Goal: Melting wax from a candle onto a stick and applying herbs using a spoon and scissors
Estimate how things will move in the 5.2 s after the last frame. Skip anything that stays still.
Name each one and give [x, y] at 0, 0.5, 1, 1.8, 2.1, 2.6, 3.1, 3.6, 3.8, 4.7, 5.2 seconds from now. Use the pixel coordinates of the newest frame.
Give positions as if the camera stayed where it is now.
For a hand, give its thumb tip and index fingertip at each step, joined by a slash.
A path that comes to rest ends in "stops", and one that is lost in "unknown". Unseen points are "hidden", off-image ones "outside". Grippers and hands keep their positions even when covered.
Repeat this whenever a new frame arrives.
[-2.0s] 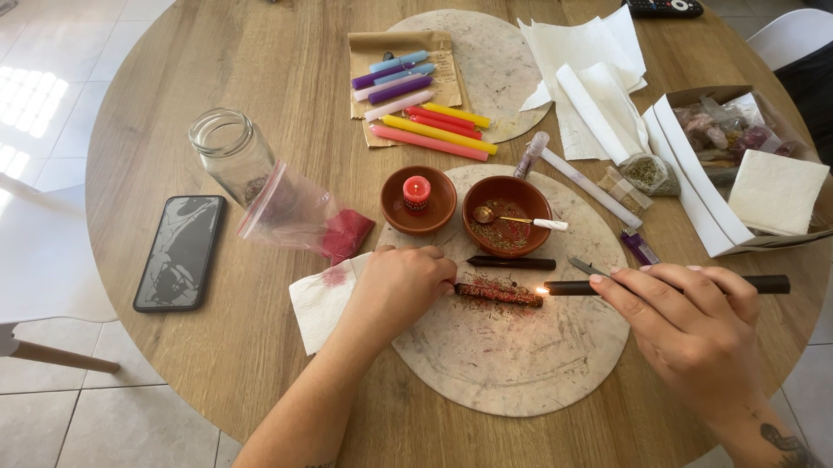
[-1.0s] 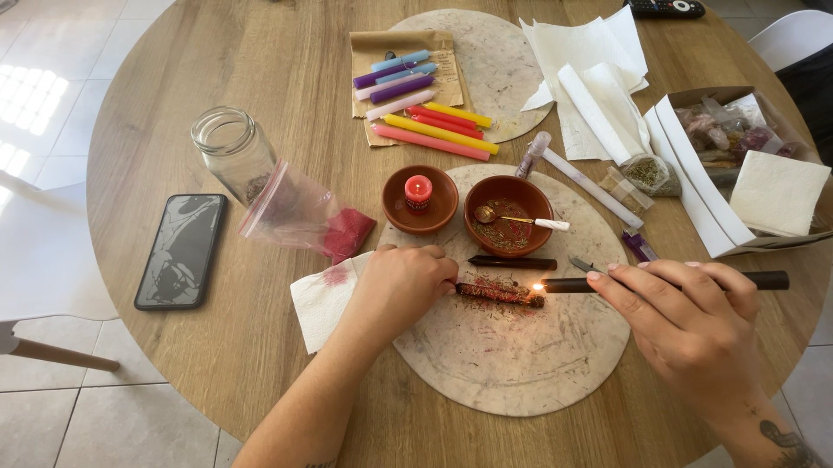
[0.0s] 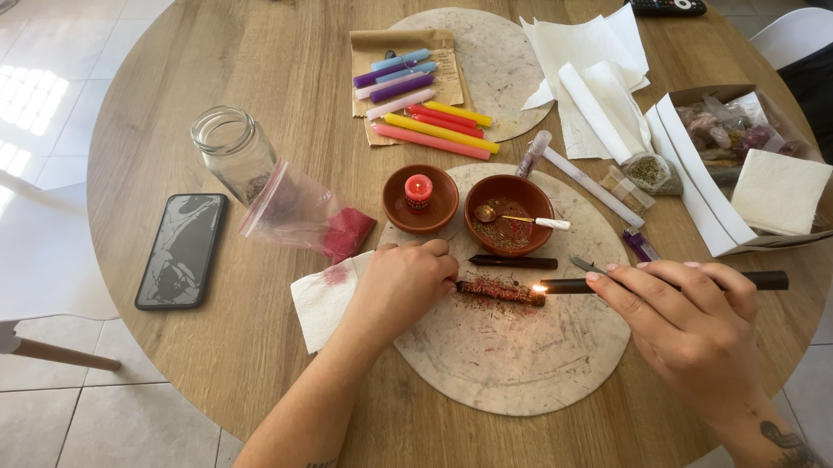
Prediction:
long black candle: [664, 283] [664, 281] [663, 283] [666, 279] [666, 278] [662, 276] [660, 276] [659, 273] [659, 272] [654, 270] [652, 265]
right hand: [626, 283]/[593, 279] [624, 279]/[593, 278] [620, 279]/[591, 279] [626, 276]/[593, 274] [626, 273]/[593, 271] [621, 273]/[589, 270] [619, 272]/[587, 271] [621, 271]/[586, 269] [620, 268]/[586, 268] [616, 266]/[581, 266] [608, 263]/[577, 261]

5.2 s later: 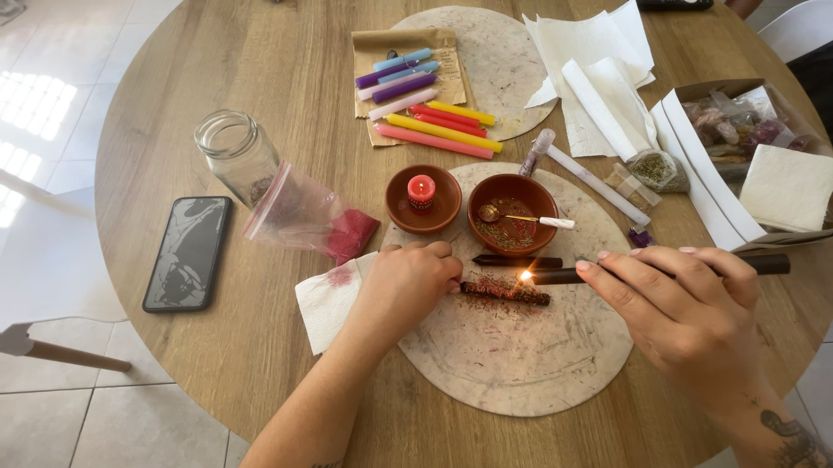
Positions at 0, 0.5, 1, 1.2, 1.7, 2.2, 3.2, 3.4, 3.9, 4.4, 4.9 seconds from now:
long black candle: [661, 270] [635, 267] [650, 267] [652, 266] [651, 265] [648, 263] stops
right hand: [616, 268]/[584, 266] [615, 270]/[572, 264] [595, 267]/[569, 265] [596, 269]/[570, 266] [598, 268]/[569, 266] [597, 266]/[567, 264] [595, 267]/[564, 265] [595, 266]/[562, 266] [593, 264]/[561, 264] stops

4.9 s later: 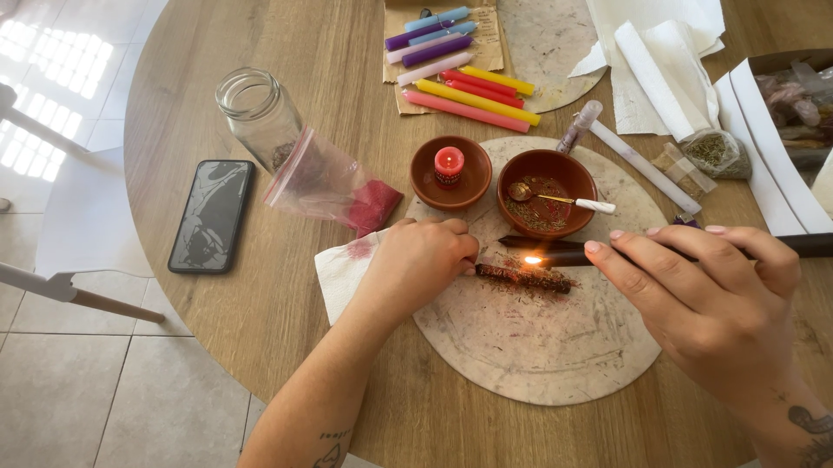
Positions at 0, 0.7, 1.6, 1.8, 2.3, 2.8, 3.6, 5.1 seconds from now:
long black candle: [691, 251] [687, 248] [679, 244] [678, 244] [675, 243] [673, 244] [668, 243] [662, 240]
right hand: [627, 250]/[595, 248] [618, 247]/[591, 244] [618, 242]/[588, 238] [616, 241]/[586, 239] [615, 243]/[583, 238] [612, 243]/[582, 238] [605, 246]/[576, 240] [601, 244]/[569, 237]

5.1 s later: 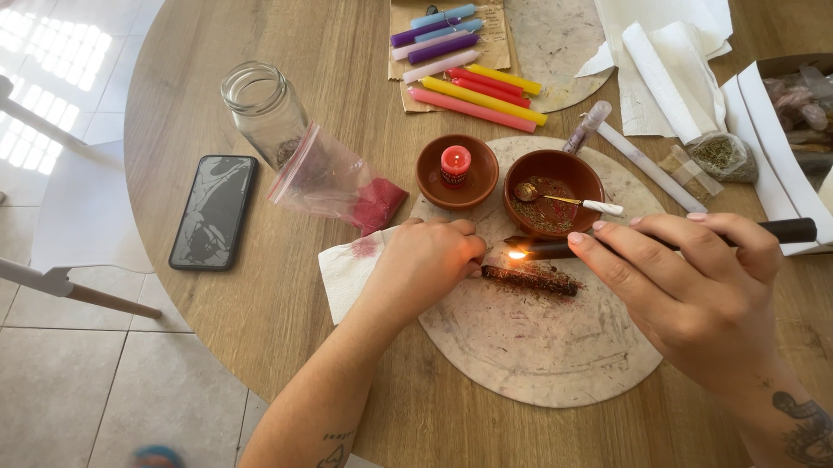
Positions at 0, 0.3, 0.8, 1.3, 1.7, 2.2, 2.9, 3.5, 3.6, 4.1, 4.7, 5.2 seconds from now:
long black candle: [672, 241] [672, 241] [665, 241] [662, 238] [660, 238] [654, 233] [667, 235] [672, 237] [678, 239] [683, 241] [692, 242] [697, 243]
right hand: [609, 244]/[577, 237] [609, 244]/[577, 235] [609, 241]/[572, 236] [605, 238]/[570, 234] [606, 238]/[567, 233] [597, 236]/[561, 232] [606, 238]/[572, 233] [606, 240]/[576, 232] [615, 241]/[581, 233] [627, 243]/[588, 233] [645, 243]/[592, 237] [651, 246]/[601, 238]

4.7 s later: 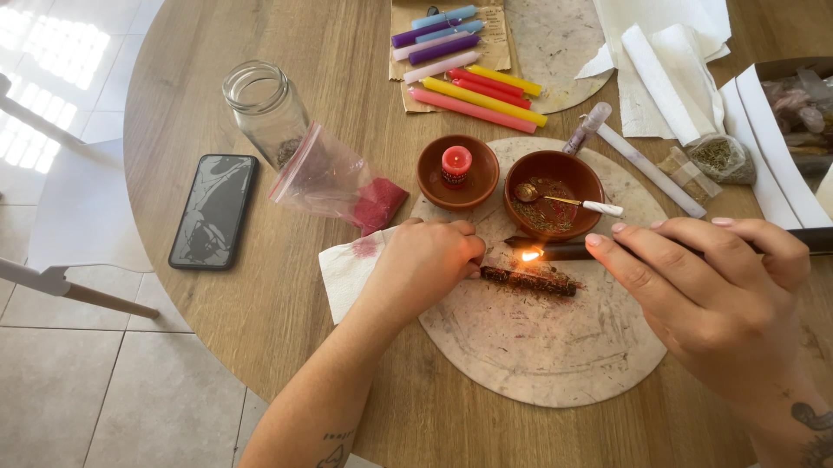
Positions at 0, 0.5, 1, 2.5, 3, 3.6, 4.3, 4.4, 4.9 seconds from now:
long black candle: [694, 244] [699, 245] [700, 245] [727, 256] [737, 255] [738, 256] [751, 263] [753, 263] [778, 273]
right hand: [647, 245]/[594, 238] [653, 248]/[603, 239] [652, 246]/[601, 240] [676, 253]/[625, 249] [663, 249]/[634, 245] [674, 249]/[635, 245] [691, 256]/[650, 248] [690, 257]/[649, 247] [725, 266]/[679, 254]

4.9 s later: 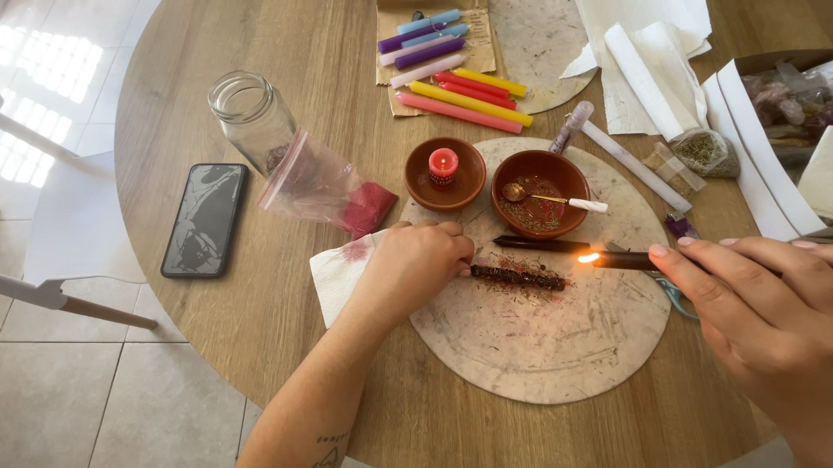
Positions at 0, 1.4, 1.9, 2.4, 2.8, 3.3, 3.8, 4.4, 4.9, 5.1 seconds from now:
long black candle: [755, 265] [684, 307] [664, 257] [672, 211] [669, 219] [730, 217] [614, 243] [578, 276] [588, 284] [587, 286]
herb-coated black candle: [517, 277] [511, 298] [508, 297] [514, 291] [518, 291] [534, 297] [570, 304] stops
teal-handled scissors: [661, 282] [661, 282] [661, 282] [661, 282] [661, 282] [661, 282] [675, 294] [730, 273] [671, 281] [662, 283]
left hand: [464, 267]/[452, 263] [463, 284]/[456, 275] [462, 285]/[454, 277] [467, 285]/[458, 274] [470, 287]/[462, 276] [514, 300]/[502, 271] [617, 285]/[584, 267] [569, 302]/[557, 298] [578, 307]/[547, 324] [577, 308]/[547, 325]
right hand: [705, 259]/[660, 249] [660, 312]/[653, 283] [663, 265]/[663, 228] [674, 227]/[675, 197] [664, 236]/[671, 203] [705, 232]/[744, 199] [691, 306]/[688, 281] [737, 315]/[746, 261] [666, 320]/[673, 266] [662, 319]/[663, 269]

